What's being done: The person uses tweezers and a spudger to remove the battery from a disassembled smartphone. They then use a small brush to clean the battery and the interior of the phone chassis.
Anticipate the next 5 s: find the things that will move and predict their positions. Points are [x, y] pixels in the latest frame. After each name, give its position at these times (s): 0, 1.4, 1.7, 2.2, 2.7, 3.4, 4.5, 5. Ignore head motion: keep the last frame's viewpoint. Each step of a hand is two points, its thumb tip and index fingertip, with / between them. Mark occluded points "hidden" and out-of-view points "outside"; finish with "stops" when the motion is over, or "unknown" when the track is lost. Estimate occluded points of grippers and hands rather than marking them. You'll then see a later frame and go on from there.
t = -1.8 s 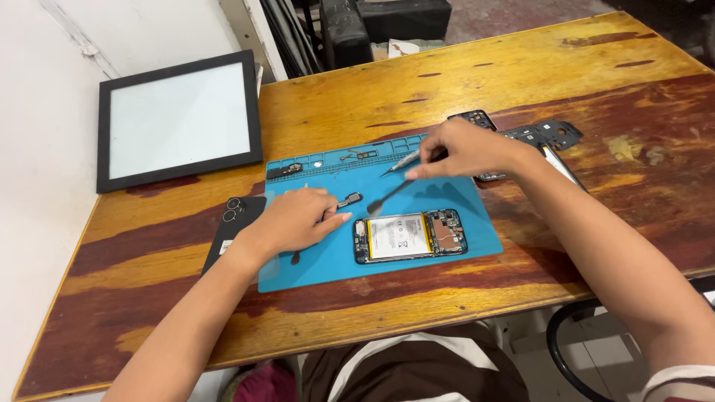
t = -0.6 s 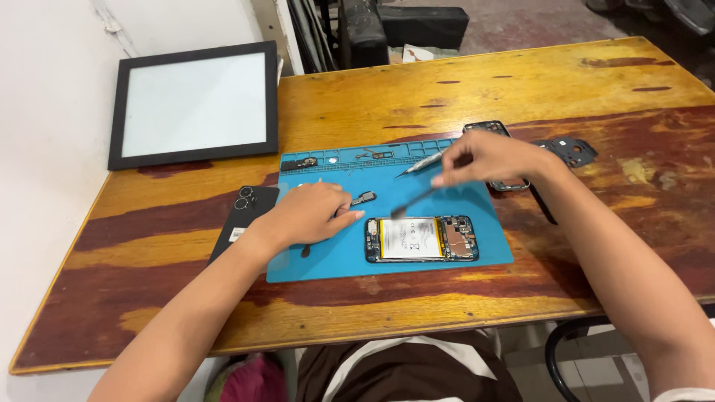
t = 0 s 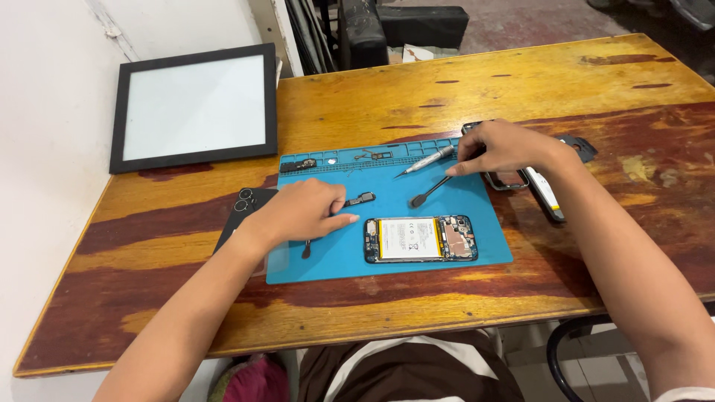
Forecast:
flat metal spudger: [308, 242] [373, 233] [403, 190] [442, 176] [438, 186] [442, 183] [437, 193] [440, 181]
left hand: [352, 221]/[327, 215] [376, 231]/[370, 233] [382, 244]/[379, 212] [387, 263]/[387, 220] [386, 263]/[388, 221] [386, 263]/[388, 220] [385, 265]/[393, 226] [382, 266]/[390, 225]
right hand: [451, 179]/[464, 168] [393, 208]/[394, 200] [413, 162]/[430, 184] [446, 149]/[460, 166] [441, 166]/[459, 178] [447, 163]/[467, 174] [444, 172]/[465, 183] [446, 161]/[467, 173]

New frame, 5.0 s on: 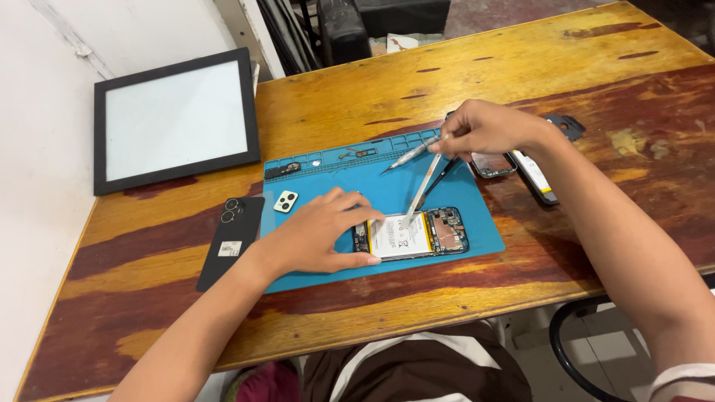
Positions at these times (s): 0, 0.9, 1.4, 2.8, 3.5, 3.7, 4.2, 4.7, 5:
flat metal spudger: [429, 174] [414, 194] [421, 194] [412, 201] [420, 204] [417, 207] [418, 204] [415, 208] [407, 210]
opened phone chassis with white battery and copper shield: [410, 234] [410, 239] [408, 239] [379, 219] stops
left hand: [375, 265]/[380, 223] [357, 266]/[359, 221] [366, 276]/[382, 236] [348, 263]/[344, 221] stops
right hand: [434, 153]/[455, 163] [420, 171]/[447, 182] [425, 168]/[447, 180] [425, 194]/[413, 195] [434, 198]/[417, 195] [430, 200]/[417, 201] [430, 199]/[412, 198] [427, 200]/[414, 197] [420, 203]/[403, 204]

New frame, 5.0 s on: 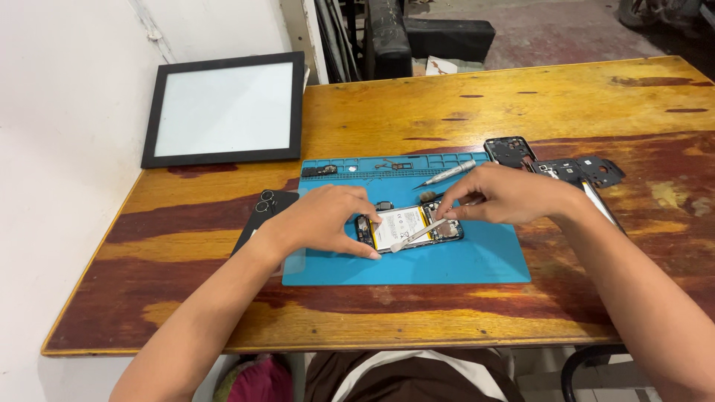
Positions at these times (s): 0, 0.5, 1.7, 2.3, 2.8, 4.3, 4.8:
flat metal spudger: [438, 223] [436, 220] [429, 228] [429, 226] [434, 223] [458, 217] [468, 216]
right hand: [452, 218]/[434, 216] [449, 220]/[435, 215] [446, 223]/[431, 222] [447, 221]/[436, 221] [443, 221]/[431, 219] [469, 215]/[465, 211] [479, 213]/[479, 213]

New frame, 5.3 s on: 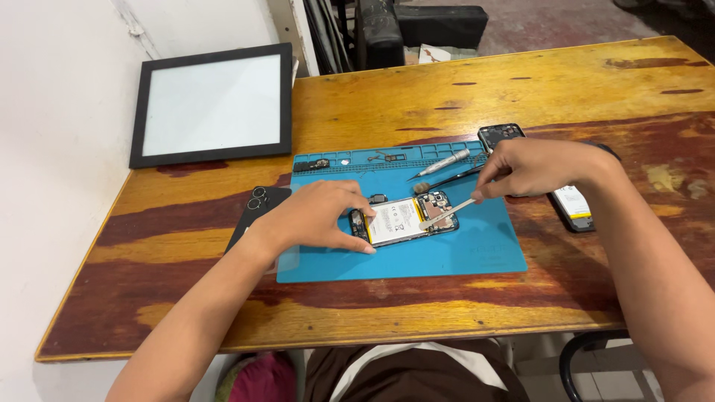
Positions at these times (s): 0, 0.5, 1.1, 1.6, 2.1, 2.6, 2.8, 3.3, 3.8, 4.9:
flat metal spudger: [465, 204] [460, 205] [446, 214] [436, 215] [425, 219] [432, 216] [424, 216] [425, 204] [427, 196] [429, 195]
left hand: [368, 255]/[367, 217] [368, 255]/[368, 217] [369, 256]/[370, 218] [369, 256]/[369, 218] [369, 256]/[369, 218] [369, 257]/[370, 218] [370, 256]/[370, 217] [368, 257]/[373, 200] [363, 258]/[361, 231] [353, 267]/[355, 232]
right hand: [472, 200]/[467, 201] [463, 204]/[468, 207] [460, 210]/[455, 210] [442, 213]/[438, 213] [437, 216]/[435, 218] [442, 214]/[440, 217] [437, 216]/[437, 219] [433, 202]/[456, 210] [438, 195]/[452, 194] [442, 195]/[462, 199]

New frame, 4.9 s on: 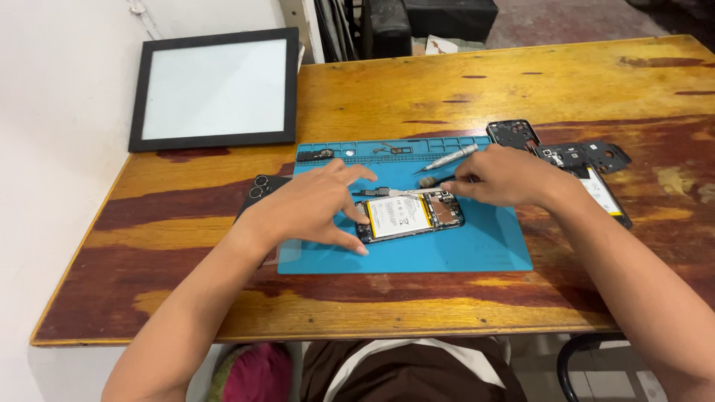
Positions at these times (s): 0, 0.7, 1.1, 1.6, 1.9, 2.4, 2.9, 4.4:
flat metal spudger: [436, 190] [454, 191] [456, 190] [457, 191] [456, 191] [454, 192] [453, 192] [421, 209]
left hand: [357, 259]/[360, 223] [353, 257]/[363, 225] [350, 263]/[362, 223] [349, 266]/[360, 227] [350, 270]/[362, 227] [354, 271]/[360, 230] [370, 279]/[359, 234] [370, 253]/[364, 206]
right hand: [449, 190]/[468, 195] [453, 192]/[471, 194] [454, 192]/[471, 195] [454, 192]/[469, 195] [456, 192]/[473, 197] [453, 193]/[470, 198] [450, 193]/[472, 199] [388, 259]/[373, 220]

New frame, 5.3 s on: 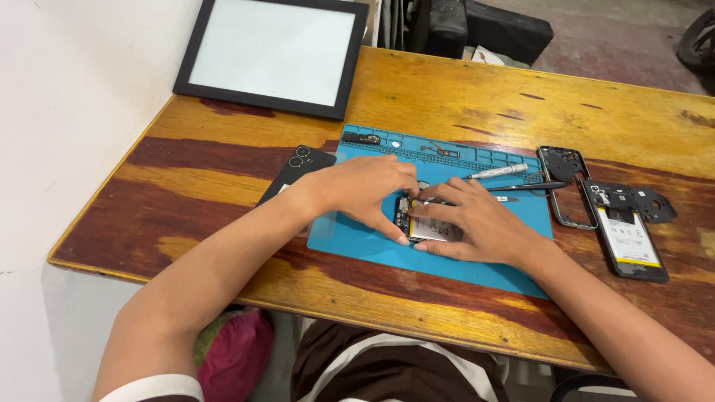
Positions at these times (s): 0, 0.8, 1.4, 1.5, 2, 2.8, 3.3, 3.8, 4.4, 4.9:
left hand: [400, 246]/[408, 198] [401, 248]/[410, 200] [400, 248]/[409, 200] [400, 248]/[408, 200] [400, 249]/[411, 200] [401, 254]/[397, 220] [400, 252]/[401, 219] [395, 252]/[396, 219] [386, 261]/[395, 222] [396, 255]/[404, 215]
right hand: [420, 254]/[413, 216] [421, 251]/[414, 225] [423, 251]/[413, 222] [422, 251]/[413, 223] [425, 252]/[412, 221] [445, 248]/[441, 213] stops

